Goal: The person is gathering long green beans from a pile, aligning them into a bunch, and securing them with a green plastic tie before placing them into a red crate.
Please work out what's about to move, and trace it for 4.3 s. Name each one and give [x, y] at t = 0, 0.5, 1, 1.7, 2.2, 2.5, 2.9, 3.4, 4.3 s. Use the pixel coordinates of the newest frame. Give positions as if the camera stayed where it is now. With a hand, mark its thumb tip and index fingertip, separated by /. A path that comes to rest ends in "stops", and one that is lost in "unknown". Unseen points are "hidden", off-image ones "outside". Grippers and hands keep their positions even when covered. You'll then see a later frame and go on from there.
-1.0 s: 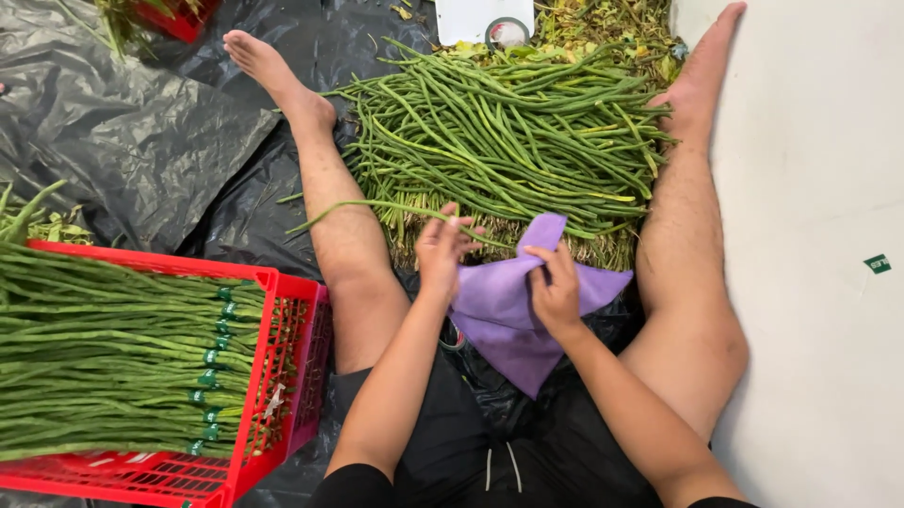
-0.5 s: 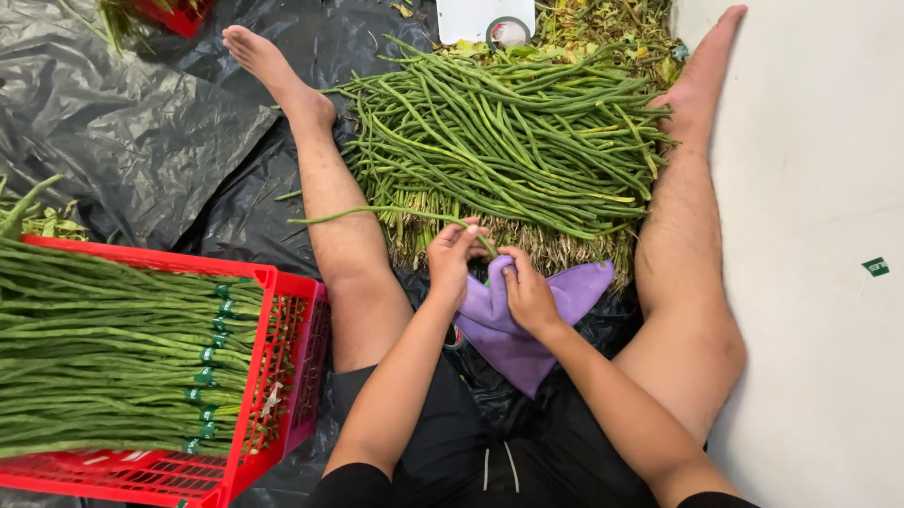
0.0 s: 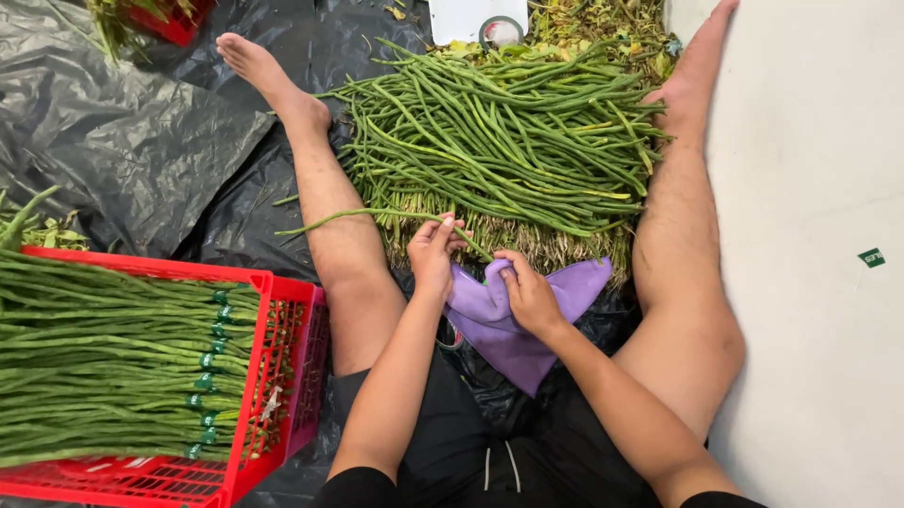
long green bean: [388, 212] [397, 197] [528, 188] [532, 196] [551, 201] [577, 210] [624, 213] [625, 226] [604, 244]
purple cloth: [517, 327] [518, 317] [522, 316] [521, 316] [523, 315] [529, 315] [539, 303] [549, 288] [562, 287]
left hand: [448, 221]/[449, 215] [453, 218]/[458, 213] [511, 265]/[520, 258] [515, 277]/[525, 271] [518, 274]/[530, 266] [519, 267]/[521, 272] [512, 264]/[505, 276] [493, 255]/[485, 262] [508, 264]/[512, 260]
right hand: [505, 274]/[496, 257] [527, 261]/[524, 249] [530, 259]/[526, 252] [538, 256]/[553, 231] [560, 248]/[575, 224] [582, 242]/[595, 220] [610, 232]/[627, 212] [640, 225]/[674, 213] [666, 234]/[719, 221]

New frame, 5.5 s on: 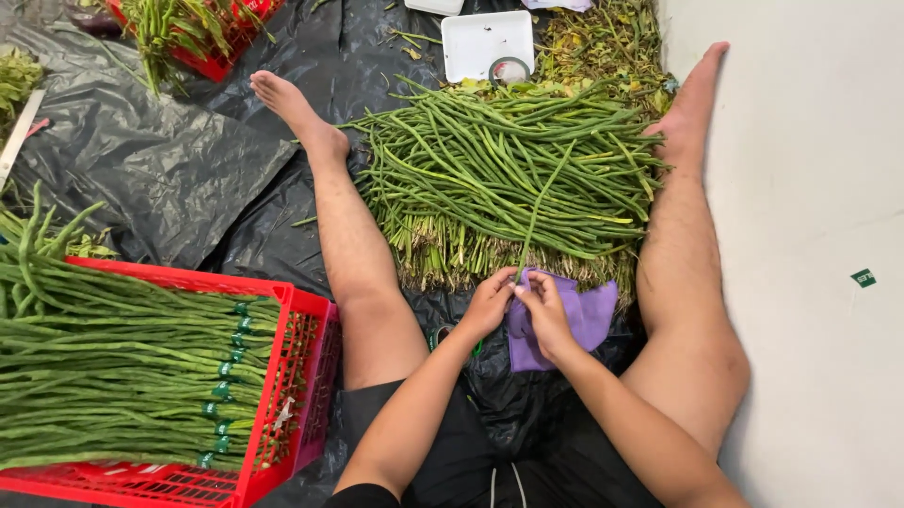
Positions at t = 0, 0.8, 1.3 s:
long green bean: [537, 206] [533, 207] [567, 210]
right hand: [518, 288]/[527, 274] [530, 283]/[529, 274] [545, 276]/[539, 271]

